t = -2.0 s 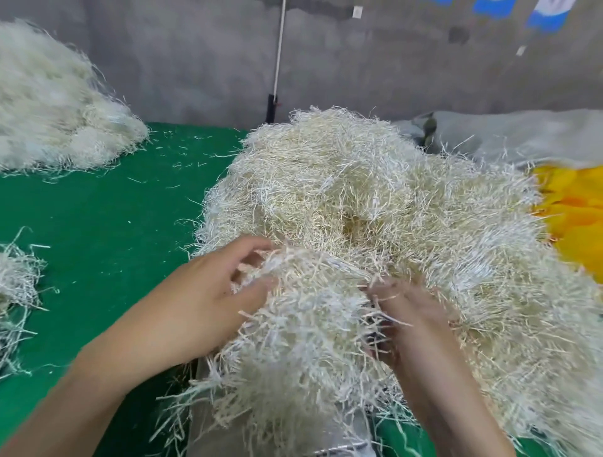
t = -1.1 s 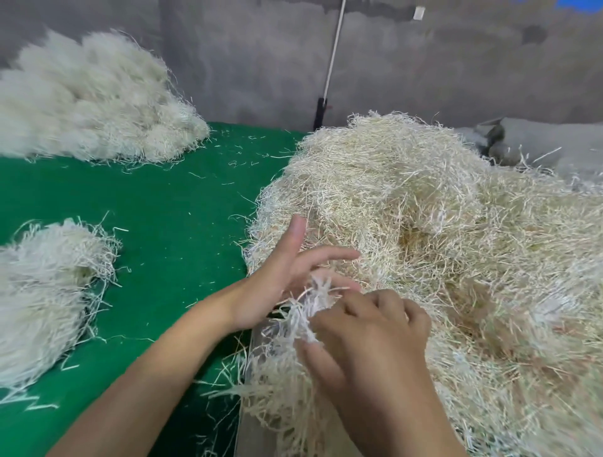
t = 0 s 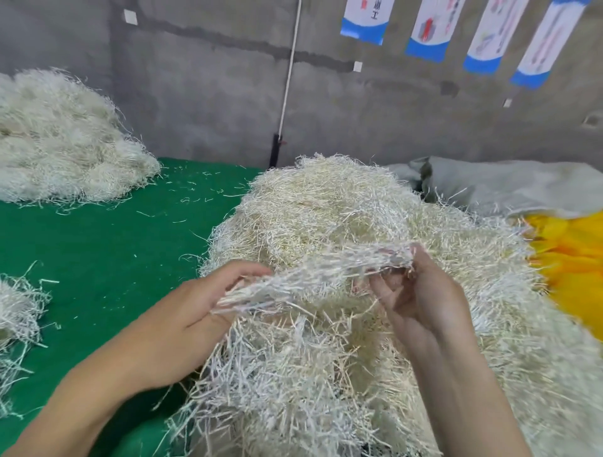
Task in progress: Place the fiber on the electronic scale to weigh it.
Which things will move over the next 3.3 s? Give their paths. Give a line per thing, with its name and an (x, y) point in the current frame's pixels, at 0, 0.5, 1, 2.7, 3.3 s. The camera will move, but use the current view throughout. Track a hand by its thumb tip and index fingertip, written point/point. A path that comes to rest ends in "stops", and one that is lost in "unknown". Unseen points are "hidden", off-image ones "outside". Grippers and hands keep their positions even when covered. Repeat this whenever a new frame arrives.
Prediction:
pale shredded fiber bundle: (278, 377) (277, 384) (276, 384) (301, 387) (301, 387)
left hand: (237, 303)/(280, 276) (215, 292)/(255, 289) (239, 310)/(241, 327) outside/(324, 333) (273, 304)/(285, 299)
right hand: (404, 253)/(391, 247) (331, 339)/(358, 345) (422, 242)/(411, 257) (445, 346)/(422, 340) (402, 373)/(384, 336)

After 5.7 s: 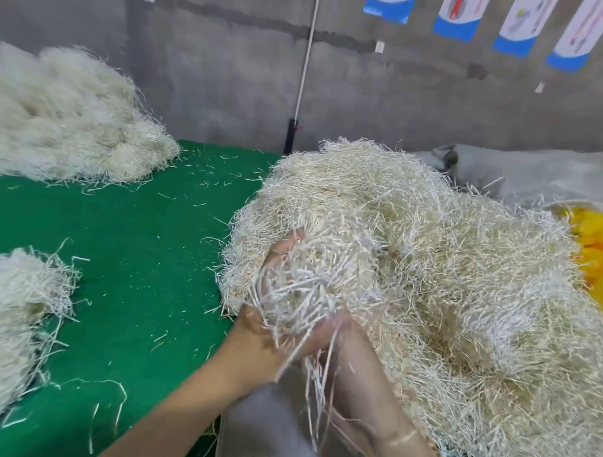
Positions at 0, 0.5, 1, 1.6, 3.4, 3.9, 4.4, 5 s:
pale shredded fiber bundle: (316, 278) (270, 275) (278, 275) (298, 298) (67, 246) outside outside outside
right hand: (434, 441)/(402, 412) (242, 335)/(309, 240) (271, 298)/(300, 249) (315, 309)/(284, 260) unknown

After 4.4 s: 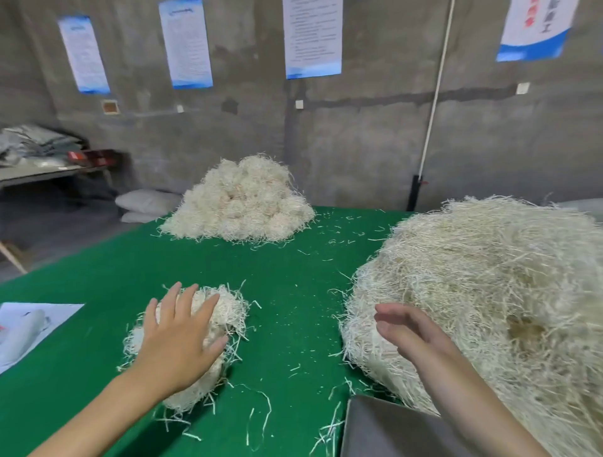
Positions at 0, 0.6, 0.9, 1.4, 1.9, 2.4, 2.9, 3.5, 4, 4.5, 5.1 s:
pale shredded fiber bundle: hidden hidden hidden (456, 266) (443, 224) (396, 216) (384, 301) (349, 177) (461, 269) (464, 285) (427, 308)
left hand: (229, 330)/(216, 289) (458, 322)/(435, 271) (455, 329)/(450, 268) (434, 257)/(449, 229) (423, 200)/(435, 202) (402, 186)/(414, 184) (388, 285)/(389, 284) (333, 191)/(319, 177) (442, 275)/(475, 243) (521, 315)/(486, 235) (440, 323)/(450, 306)
right hand: (372, 324)/(369, 305) (493, 313)/(483, 308) (482, 302)/(469, 293) (477, 303)/(507, 264) (501, 295)/(524, 268) (523, 306)/(521, 297) (540, 306)/(541, 288) (511, 334)/(503, 316) unknown

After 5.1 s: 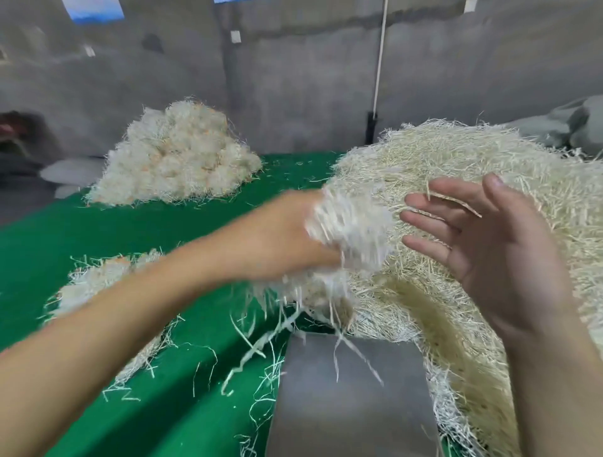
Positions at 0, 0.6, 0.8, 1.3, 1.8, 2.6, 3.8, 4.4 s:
pale shredded fiber bundle: (344, 240) (353, 379) (359, 389) (343, 358) stops
loose tuft of pale fiber: hidden hidden hidden hidden hidden (382, 240) (346, 196) (325, 193)
left hand: (346, 253)/(355, 234) (356, 384)/(372, 300) (350, 419)/(369, 334) (348, 280)/(347, 275) (335, 230)/(338, 233) (385, 242)/(388, 222) (312, 163)/(318, 178) (282, 169)/(291, 186)
right hand: (482, 184)/(430, 190) (387, 255)/(369, 253) (386, 262)/(367, 260) (382, 246)/(367, 248) (414, 231)/(403, 228) (390, 240)/(380, 225) (422, 247)/(424, 238) (435, 226)/(432, 204)

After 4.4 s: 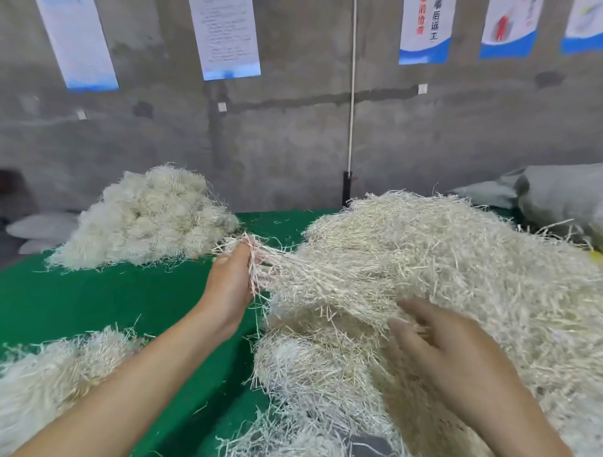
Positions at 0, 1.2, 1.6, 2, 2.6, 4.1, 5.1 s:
pale shredded fiber bundle: (287, 441) (287, 441) (287, 441) (287, 441) (287, 441) (271, 401) (281, 350)
loose tuft of pale fiber: (287, 271) (176, 260) (233, 279) (200, 280) (317, 387) hidden hidden
left hand: (244, 248)/(252, 265) (124, 219)/(150, 230) (194, 194)/(221, 212) (182, 202)/(191, 232) (339, 400)/(339, 352) (269, 362)/(283, 380) (291, 389)/(311, 343)
right hand: (389, 315)/(387, 286) (384, 320)/(377, 286) (277, 354)/(280, 269) (358, 334)/(352, 304) (330, 280)/(322, 266) (289, 389)/(311, 299) (253, 378)/(247, 353)

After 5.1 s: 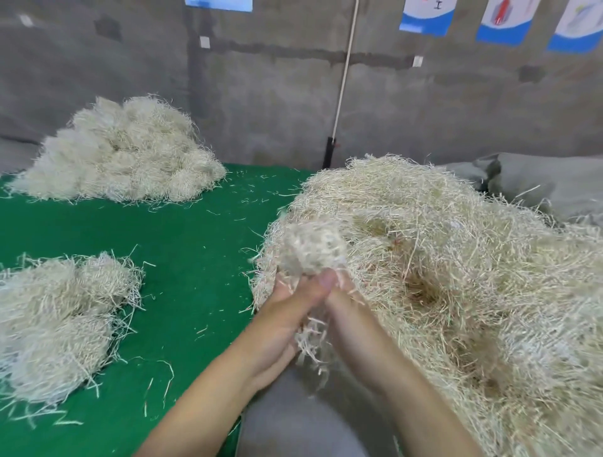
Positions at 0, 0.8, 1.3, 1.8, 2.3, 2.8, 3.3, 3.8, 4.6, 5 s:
pale shredded fiber bundle: (314, 264) (265, 279) (340, 385) (325, 396) (320, 386) stops
small tuft of pale fiber strands: hidden hidden hidden hidden hidden hidden hidden hidden (356, 243) (344, 240)
left hand: (342, 280)/(328, 267) (291, 295)/(274, 271) (348, 412)/(346, 328) (330, 420)/(324, 352) (301, 327)/(309, 321) (299, 323)/(308, 319) (305, 327)/(313, 321) (317, 289)/(324, 288) (362, 255)/(372, 236) (345, 249)/(332, 224)
right hand: (298, 278)/(282, 265) (365, 289)/(349, 290) (323, 404)/(321, 342) (346, 400)/(343, 335) (396, 349)/(387, 332) (391, 353)/(380, 333) (381, 354)/(370, 335) (414, 314)/(402, 300) (362, 249)/(363, 247) (368, 247)/(368, 248)

